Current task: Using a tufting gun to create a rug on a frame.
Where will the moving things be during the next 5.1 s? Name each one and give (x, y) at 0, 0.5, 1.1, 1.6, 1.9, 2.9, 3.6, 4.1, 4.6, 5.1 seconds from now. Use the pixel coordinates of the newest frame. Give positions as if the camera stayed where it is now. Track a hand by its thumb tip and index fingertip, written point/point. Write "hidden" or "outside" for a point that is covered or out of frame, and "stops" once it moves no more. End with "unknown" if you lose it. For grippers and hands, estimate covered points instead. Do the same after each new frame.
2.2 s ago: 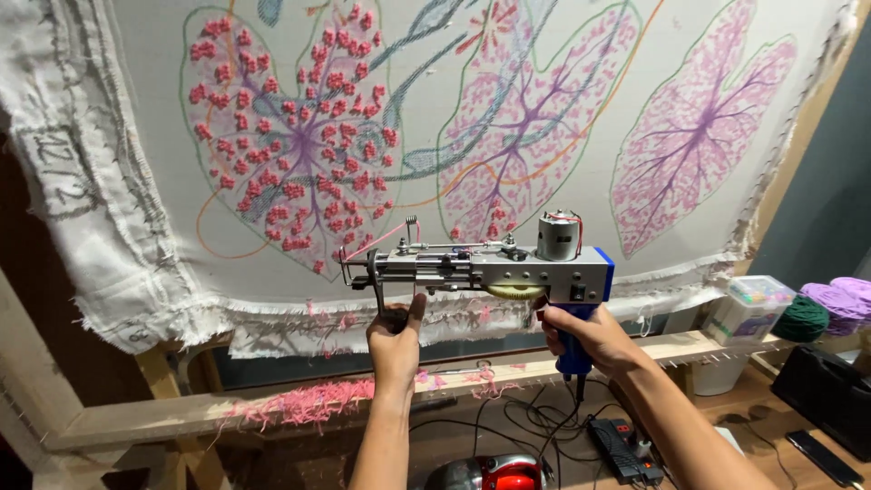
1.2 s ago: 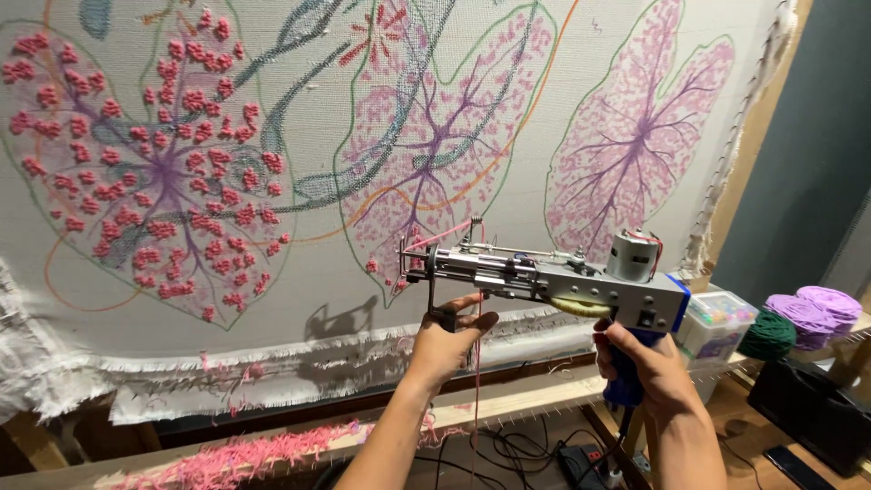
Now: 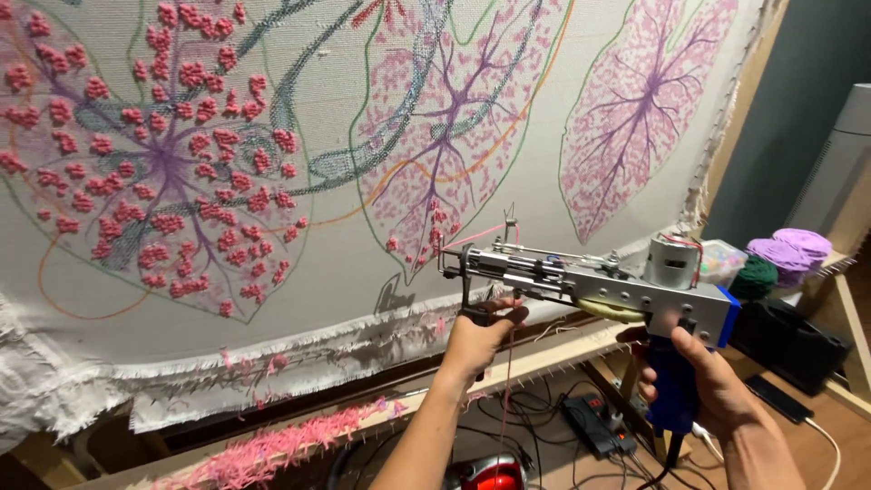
silver and blue tufting gun: (602, 290) (555, 311) (586, 339) (570, 336) (562, 338) (508, 320) (554, 325) (611, 326) (582, 334) (562, 330)
pink yarn strand: (509, 367) (453, 403) (495, 411) (483, 409) (481, 408) (462, 389) (472, 398) (494, 399) (483, 410) (480, 411)
left hand: (520, 315)/(521, 308) (467, 338)/(484, 317) (484, 352)/(468, 355) (474, 350)/(464, 354) (474, 348)/(460, 356) (435, 314)/(425, 336) (471, 340)/(485, 333) (503, 349)/(509, 351) (483, 368)/(487, 366) (498, 363)/(490, 364)
right hand: (678, 330)/(641, 346) (593, 396)/(576, 380) (628, 436)/(616, 409) (607, 419)/(594, 400) (600, 417)/(589, 402) (525, 397)/(523, 405) (590, 401)/(584, 395) (654, 420)/(646, 424) (626, 427)/(616, 419) (601, 415)/(590, 406)

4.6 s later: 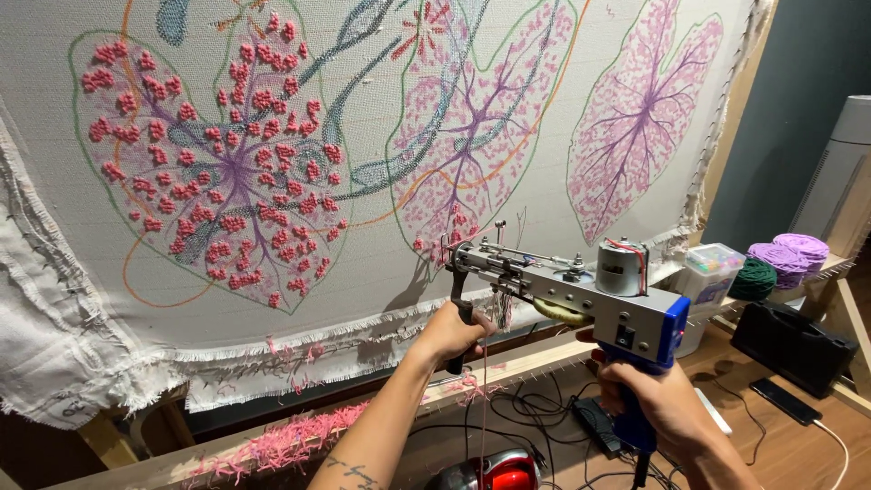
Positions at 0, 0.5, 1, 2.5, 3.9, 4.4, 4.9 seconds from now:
silver and blue tufting gun: (572, 293) (554, 289) (521, 283) (589, 289) (616, 295) (600, 298) (600, 303)
pink yarn strand: (486, 367) (484, 367) (476, 352) (501, 362) (530, 359) (514, 365) (518, 367)
left hand: (484, 331)/(488, 329) (498, 324)/(491, 326) (474, 299)/(462, 309) (501, 310)/(510, 312) (475, 293)/(471, 282) (516, 298)/(519, 300) (519, 317)/(522, 318)
right hand: (612, 367)/(604, 362) (590, 358)/(581, 353) (547, 344)/(548, 344) (628, 363)/(622, 370) (646, 375)/(650, 380) (642, 378)/(631, 378) (642, 383)/(609, 362)

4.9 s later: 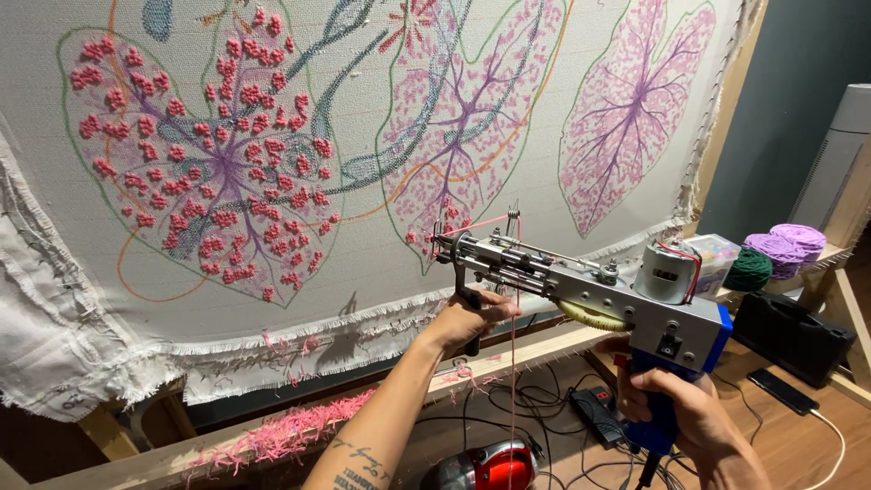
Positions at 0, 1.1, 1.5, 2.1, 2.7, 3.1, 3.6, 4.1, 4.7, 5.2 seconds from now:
silver and blue tufting gun: (596, 297) (585, 293) (568, 283) (525, 274) (511, 269) (530, 264) (584, 277) (598, 278) (602, 281) (609, 277)
pink yarn strand: (514, 361) (507, 360) (498, 356) (485, 350) (464, 343) (462, 345) (496, 349) (500, 350) (488, 353) (520, 345)
left hand: (515, 311)/(518, 311) (511, 292)/(519, 301) (502, 286)/(506, 298) (479, 279)/(469, 303) (467, 274)/(456, 284) (465, 269)/(465, 281) (502, 301)/(508, 301) (502, 298)/(508, 299) (491, 307)/(496, 308) (503, 288)/(514, 282)
right hand: (638, 377)/(605, 356) (626, 372)/(612, 368) (604, 360)/(593, 354) (557, 333)/(556, 332) (535, 326)/(536, 325) (558, 326)/(555, 321) (632, 351)/(620, 346) (637, 359)/(616, 345) (642, 361)/(617, 347) (649, 362)/(620, 343)

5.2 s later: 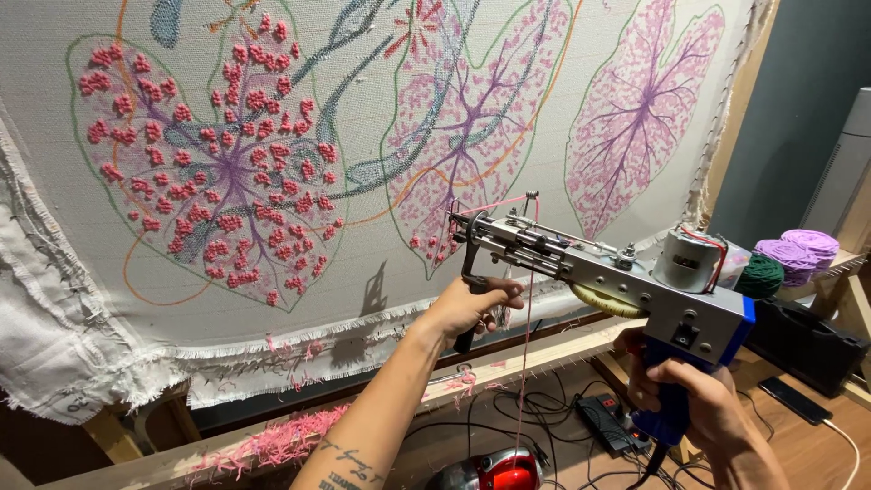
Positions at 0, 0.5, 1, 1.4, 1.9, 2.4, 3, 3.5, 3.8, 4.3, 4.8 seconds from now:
silver and blue tufting gun: (615, 283) (611, 291) (603, 297) (602, 296) (600, 296) (587, 290) (570, 288) (583, 288) (617, 283) (610, 286) (597, 291)
pink yarn strand: (525, 351) (527, 355) (515, 364) (510, 365) (509, 364) (505, 363) (499, 364) (497, 361) (522, 354) (522, 353) (506, 359)
left hand: (508, 294)/(519, 288) (518, 300)/(518, 292) (517, 312)/(524, 308) (520, 328)/(518, 327) (506, 310)/(519, 305) (505, 318)/(512, 318) (498, 310)/(506, 309) (500, 308)/(500, 314) (445, 252)/(438, 244) (438, 234)/(434, 233) (481, 296)/(471, 308)
right hand: (656, 370)/(626, 350) (653, 376)/(621, 354) (652, 379)/(623, 353) (655, 381)/(625, 354) (648, 376)/(614, 350) (633, 367)/(615, 356) (608, 361)/(586, 348) (623, 364)/(607, 353) (662, 366)/(646, 356) (653, 367)/(639, 358) (639, 373)/(617, 356)

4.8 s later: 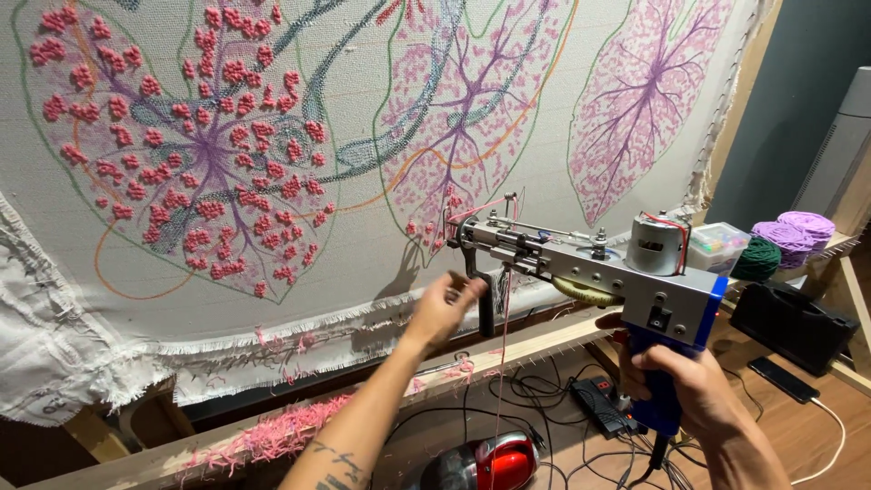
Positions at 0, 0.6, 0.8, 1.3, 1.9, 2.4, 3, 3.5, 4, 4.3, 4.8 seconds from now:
silver and blue tufting gun: (596, 275) (569, 280) (573, 282) (553, 271) (516, 261) (524, 250) (610, 258) (637, 245) (631, 248) (623, 253) (621, 258)
pink yarn strand: (502, 347) (493, 355) (494, 354) (488, 350) (466, 341) (476, 331) (514, 341) (532, 328) (525, 328) (523, 337) (520, 339)
left hand: (476, 282)/(464, 295) (509, 298)/(503, 300) (513, 301)/(508, 306) (502, 289)/(492, 297) (475, 277)/(467, 283) (481, 268)/(475, 272) (511, 293)/(519, 292) (465, 245)/(450, 252) (461, 260)/(454, 262) (508, 269)/(515, 272) (529, 272)/(531, 267)
right hand: (639, 359)/(617, 341) (607, 360)/(587, 345) (610, 363)/(585, 342) (589, 344)/(579, 343) (549, 319)/(545, 315) (553, 312)/(548, 307) (664, 341)/(647, 332) (684, 338)/(664, 317) (683, 338)/(663, 321) (683, 339)/(640, 318) (680, 342)/(650, 323)

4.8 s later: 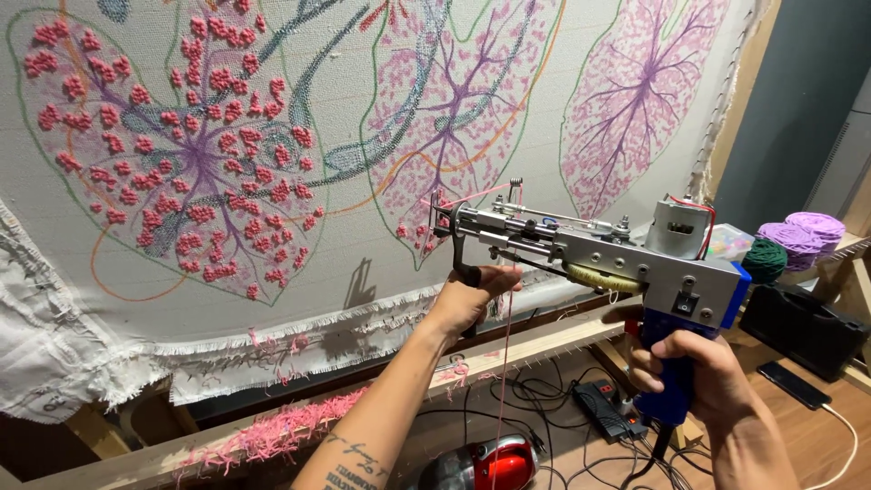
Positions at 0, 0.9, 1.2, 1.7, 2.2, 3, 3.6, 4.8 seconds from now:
silver and blue tufting gun: (606, 261) (582, 268) (574, 270) (559, 266) (527, 267) (543, 260) (601, 279) (461, 174)
pink yarn strand: (506, 343) (493, 348) (490, 348) (488, 346) (472, 343) (492, 321) (509, 356) (499, 310)
left hand: (515, 276)/(519, 270) (511, 291)/(512, 290) (507, 292)/(503, 294) (492, 289)/(491, 289) (463, 285)/(466, 286) (472, 283)/(472, 286) (506, 310)/(516, 307) (377, 223)/(390, 222)
right hand: (664, 346)/(635, 327) (633, 350)/(615, 345) (622, 348)/(598, 333) (598, 343)/(580, 331) (558, 329)/(542, 321) (578, 328)/(572, 328) (655, 363)/(627, 346) (598, 410)/(612, 421)

